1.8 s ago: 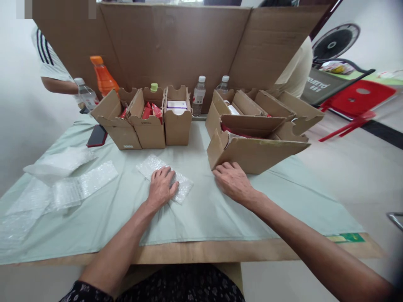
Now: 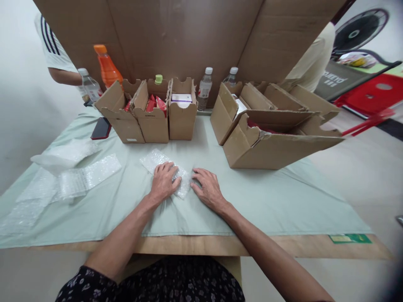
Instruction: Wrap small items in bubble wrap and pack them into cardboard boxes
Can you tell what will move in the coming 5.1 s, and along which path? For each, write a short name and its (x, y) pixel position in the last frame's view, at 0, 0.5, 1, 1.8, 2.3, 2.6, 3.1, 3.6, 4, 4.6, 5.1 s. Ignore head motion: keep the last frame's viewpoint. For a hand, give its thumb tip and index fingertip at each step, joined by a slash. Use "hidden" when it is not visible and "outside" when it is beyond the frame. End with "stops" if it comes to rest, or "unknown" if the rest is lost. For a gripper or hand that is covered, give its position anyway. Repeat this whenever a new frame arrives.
clear bubble wrap sheet: (167, 173) (167, 173) (167, 173) (167, 174) (168, 173) (166, 173) (166, 173) (176, 170) (184, 176) (187, 191) (190, 186)
left hand: (177, 177)/(179, 170) (178, 177)/(179, 171) (177, 177)/(179, 172) (177, 177)/(179, 172) (177, 178)/(178, 169) (177, 178)/(178, 167) (177, 177)/(177, 166) (165, 171)/(167, 155) (161, 189)/(169, 177) (155, 186)/(156, 175) (158, 178)/(163, 171)
right hand: (192, 183)/(190, 179) (193, 180)/(191, 181) (192, 182)/(189, 182) (194, 181)/(191, 181) (191, 175)/(186, 174) (188, 177)/(185, 176) (184, 174)/(183, 175) (194, 168)/(190, 169) (210, 194)/(205, 196) (214, 179)/(213, 175) (213, 165)/(209, 166)

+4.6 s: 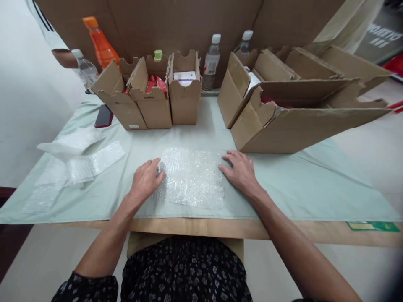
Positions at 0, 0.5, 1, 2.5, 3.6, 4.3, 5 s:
left hand: (159, 172)/(160, 162) (162, 164)/(167, 157) (164, 164)/(168, 155) (185, 174)/(185, 161) (183, 175)/(185, 163) stops
right hand: (220, 165)/(220, 160) (219, 149)/(215, 150) (219, 154)/(217, 155) (201, 162)/(197, 156) (199, 166)/(196, 156) (205, 160)/(206, 150) (207, 159)/(206, 151)

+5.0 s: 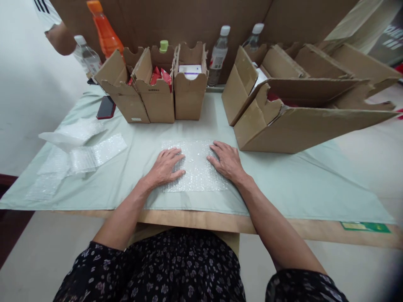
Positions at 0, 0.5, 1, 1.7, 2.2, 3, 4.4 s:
clear bubble wrap sheet: (195, 166) (195, 167) (195, 167) (195, 163) (198, 158) (193, 156) (198, 165)
left hand: (182, 171)/(185, 158) (182, 171)/(185, 158) (182, 171)/(184, 158) (186, 188)/(187, 165) (171, 157)/(175, 153) (168, 155)/(167, 155) (189, 185)/(194, 185)
right hand: (209, 156)/(208, 147) (210, 157)/(208, 149) (219, 158)/(215, 153) (216, 178)/(209, 177) (221, 163)/(221, 154) (213, 153)/(217, 151) (224, 199)/(225, 182)

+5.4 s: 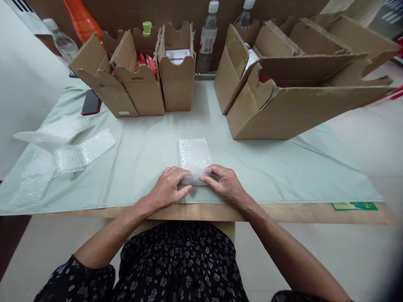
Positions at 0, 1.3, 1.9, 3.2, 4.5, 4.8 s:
clear bubble wrap sheet: (195, 161) (202, 168) (203, 168) (229, 184) (317, 74) hidden
cardboard box with red-and-white packets: (291, 102) (291, 102) (291, 102) (291, 102) (306, 106) (300, 104)
left hand: (188, 185)/(191, 178) (189, 176)/(194, 171) (191, 173)/(196, 171) (224, 187)/(229, 153) (273, 114)/(285, 115) (270, 113)/(283, 112)
right hand: (200, 177)/(204, 179) (211, 189)/(210, 179) (209, 182)/(206, 174) (237, 186)/(229, 177) (339, 64)/(327, 69) (299, 79)/(272, 81)

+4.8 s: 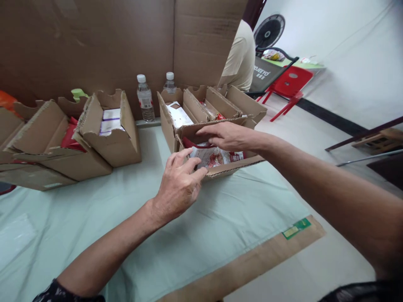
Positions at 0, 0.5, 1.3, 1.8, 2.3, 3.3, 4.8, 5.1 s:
cardboard box with red-and-white packets: (219, 156) (220, 152) (180, 187) (140, 197) (146, 173) (143, 127) stops
cardboard box with white-and-purple cartons: (112, 132) (112, 132) (112, 132) (112, 132) (112, 132) (112, 132) (153, 209) (156, 200)
left hand: (196, 173)/(206, 171) (200, 178)/(183, 151) (145, 231)/(118, 198) (151, 260)/(113, 232) (177, 239)/(154, 211) (184, 213)/(184, 194) (114, 227)/(105, 204) (114, 226)/(112, 208)
right hand: (212, 137)/(195, 137) (247, 169)/(247, 154) (202, 209)/(207, 193) (173, 179)/(176, 155) (176, 172)/(166, 156) (183, 164)/(177, 165) (213, 221)/(221, 189) (179, 223)/(189, 214)

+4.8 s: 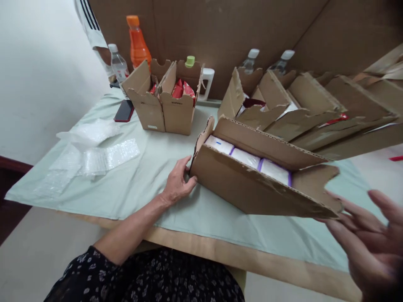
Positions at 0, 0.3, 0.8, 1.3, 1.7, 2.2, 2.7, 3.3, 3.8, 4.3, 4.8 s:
cardboard box with white-and-purple cartons: (255, 174) (254, 169) (249, 140) (242, 142) stops
long clear bubble wrap sheet: (110, 158) (110, 158) (110, 158) (112, 155) (117, 161) (200, 198) (190, 196) (188, 192) (189, 194) (204, 206) (229, 205)
left hand: (193, 177)/(191, 157) (192, 176)/(194, 162) (190, 176)/(193, 164) (114, 172)/(115, 163) (140, 167)/(144, 167) (224, 228)/(224, 212) (179, 199)/(179, 189) (159, 195)/(159, 185) (158, 195)/(159, 186) (161, 198)/(159, 173) (172, 190)/(174, 188)
right hand: (317, 217)/(342, 192) (253, 202)/(260, 202) (256, 180)/(258, 176) (252, 182)/(254, 179) (252, 182)/(253, 178) (255, 183)/(254, 178) (240, 204)/(236, 198) (241, 197)/(236, 191) (242, 201)/(238, 199) (259, 217)/(255, 212) (296, 228)/(296, 229)

